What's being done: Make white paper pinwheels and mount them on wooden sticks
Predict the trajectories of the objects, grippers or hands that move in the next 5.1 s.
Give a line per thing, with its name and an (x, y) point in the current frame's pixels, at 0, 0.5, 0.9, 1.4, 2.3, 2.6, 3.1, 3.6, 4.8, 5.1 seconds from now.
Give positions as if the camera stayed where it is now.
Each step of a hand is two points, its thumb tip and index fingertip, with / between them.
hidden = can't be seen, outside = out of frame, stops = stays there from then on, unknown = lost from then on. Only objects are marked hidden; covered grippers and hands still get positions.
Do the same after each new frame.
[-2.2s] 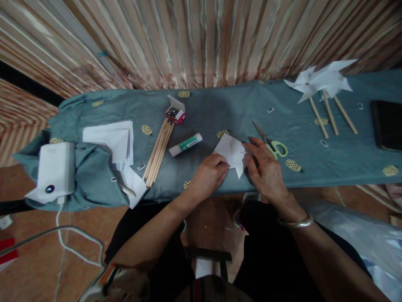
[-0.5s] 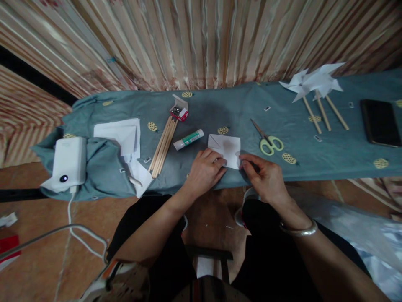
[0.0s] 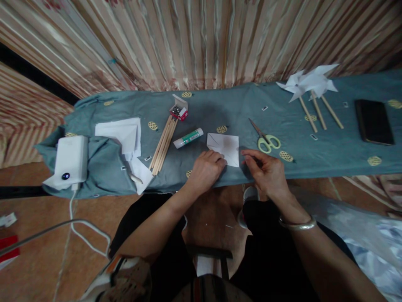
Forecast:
left hand: (225, 165)/(223, 164) (225, 163)/(223, 165) (226, 169)/(225, 169) (226, 171)/(227, 168) (227, 168)/(227, 169) (227, 168)/(227, 169) (227, 169)/(228, 170) (227, 169)/(228, 171) (224, 166)/(224, 166) (217, 160)/(219, 159)
right hand: (247, 157)/(241, 154) (241, 163)/(233, 158) (235, 166)/(234, 166) (232, 161)/(232, 161) (231, 161)/(231, 161) (231, 161)/(231, 161) (231, 161)/(231, 160) (231, 162)/(226, 157) (242, 151)/(237, 139) (242, 150)/(239, 142)

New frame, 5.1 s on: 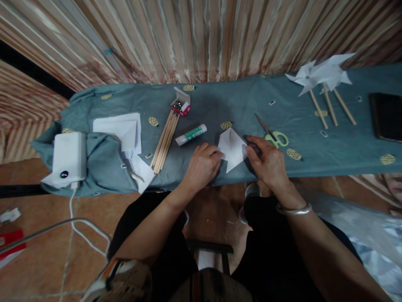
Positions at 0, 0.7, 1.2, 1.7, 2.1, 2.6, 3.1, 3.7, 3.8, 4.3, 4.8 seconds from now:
left hand: (221, 158)/(223, 157) (231, 169)/(228, 164) (232, 168)/(228, 168) (229, 168)/(226, 169) (229, 170)/(228, 170) (228, 170)/(230, 165) (229, 172)/(230, 170) stops
right hand: (248, 147)/(245, 139) (248, 154)/(240, 151) (250, 157)/(239, 152) (252, 161)/(239, 159) (240, 164)/(237, 160) (236, 161)/(235, 161) (234, 160)/(233, 161) (234, 161)/(233, 162) (235, 161)/(233, 162) (235, 161)/(233, 162) (234, 161)/(227, 158)

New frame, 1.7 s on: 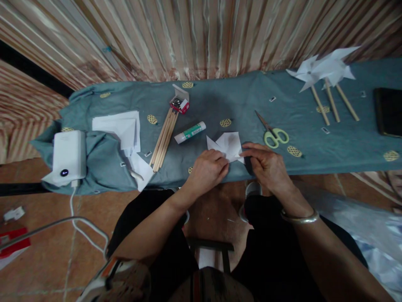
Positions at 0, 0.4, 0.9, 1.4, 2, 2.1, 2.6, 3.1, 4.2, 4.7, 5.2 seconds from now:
right hand: (252, 158)/(238, 157) (239, 161)/(236, 158) (235, 159)/(235, 159) (233, 158)/(233, 159) (234, 158)/(233, 159) (234, 158)/(232, 159) (234, 159)/(232, 160) (233, 159)/(226, 155) (238, 161)/(224, 152) (239, 160)/(227, 147) (245, 143)/(242, 130)

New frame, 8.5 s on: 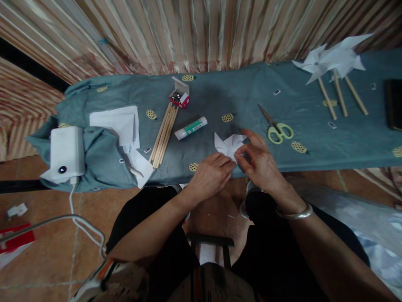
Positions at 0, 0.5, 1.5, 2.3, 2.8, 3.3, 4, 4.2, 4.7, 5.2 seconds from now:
right hand: (237, 155)/(234, 157) (235, 155)/(233, 157) (236, 155)/(232, 155) (237, 161)/(228, 158) (240, 163)/(226, 155) (244, 161)/(230, 151) (234, 161)/(223, 153) (239, 163)/(226, 151) (240, 162)/(228, 154) (246, 157)/(231, 148)

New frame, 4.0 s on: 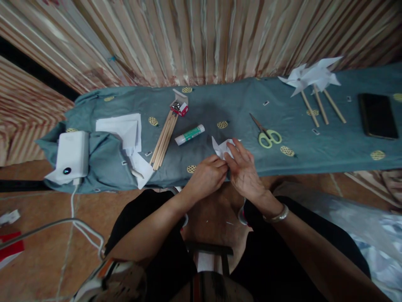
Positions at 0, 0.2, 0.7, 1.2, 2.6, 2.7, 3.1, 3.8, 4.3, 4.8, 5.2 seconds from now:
left hand: (227, 172)/(226, 175) (228, 171)/(228, 173) (228, 172)/(228, 173) (228, 173)/(228, 172) (226, 173)/(228, 174) (226, 174)/(228, 174) (226, 175)/(228, 173) (225, 169)/(229, 168) (214, 160)/(216, 150) (216, 152)/(199, 130) (219, 150)/(215, 141)
right hand: (229, 164)/(219, 156) (234, 166)/(222, 154) (234, 165)/(223, 157) (240, 160)/(226, 152) (236, 163)/(225, 157) (236, 163)/(225, 156) (231, 164)/(222, 157) (238, 165)/(231, 153) (236, 159)/(237, 142) (232, 154)/(234, 138) (231, 152)/(235, 138)

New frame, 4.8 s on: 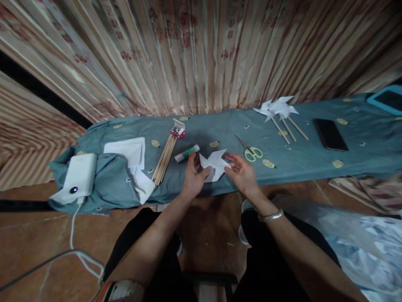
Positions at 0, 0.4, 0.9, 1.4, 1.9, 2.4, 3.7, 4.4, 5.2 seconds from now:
white folded paper pinwheel: (214, 165) (213, 162) (213, 166) (208, 165) (207, 163) (205, 164) (210, 164) (209, 166) (207, 165)
left hand: (211, 167)/(196, 150) (213, 164)/(210, 157) (216, 171)/(212, 165) (210, 164)/(206, 159) stops
right hand: (224, 168)/(225, 155) (223, 166)/(226, 155) (223, 169)/(227, 159) (216, 167)/(221, 157) (215, 166)/(220, 155) (211, 163)/(214, 154) (212, 165)/(218, 157) (209, 166)/(216, 158) (208, 166)/(214, 158)

